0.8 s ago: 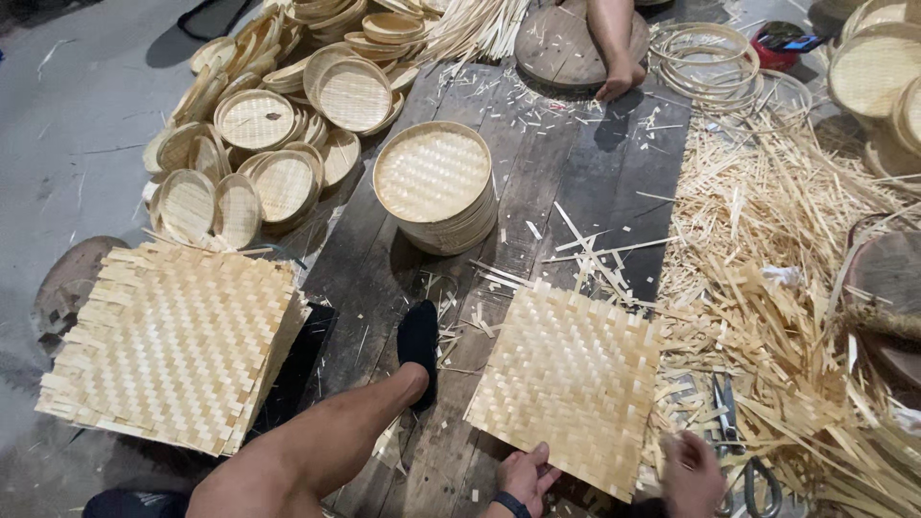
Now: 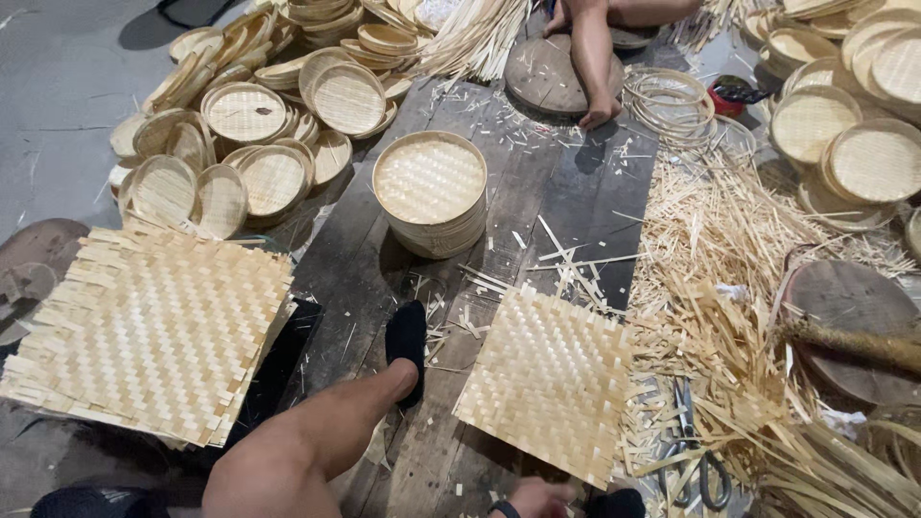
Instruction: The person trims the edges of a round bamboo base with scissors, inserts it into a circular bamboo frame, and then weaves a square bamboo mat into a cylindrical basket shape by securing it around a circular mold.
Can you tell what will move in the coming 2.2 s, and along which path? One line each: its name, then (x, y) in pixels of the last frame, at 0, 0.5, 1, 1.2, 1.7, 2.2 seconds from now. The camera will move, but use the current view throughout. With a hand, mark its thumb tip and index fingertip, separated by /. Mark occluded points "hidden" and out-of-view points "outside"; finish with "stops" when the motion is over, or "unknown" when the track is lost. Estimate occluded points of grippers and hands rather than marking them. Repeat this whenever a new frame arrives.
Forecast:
thin circular bamboo hoop: hidden hidden outside outside (704, 360) (662, 467)
left hand: (567, 473)/(561, 473) (571, 489)/(569, 482) (556, 487)/(546, 477) (585, 485)/(580, 475) (624, 274)/(637, 285) (631, 273)/(625, 344)
right hand: (773, 426)/(842, 455) outside outside outside (732, 428)/(759, 398) (636, 343)/(648, 340)

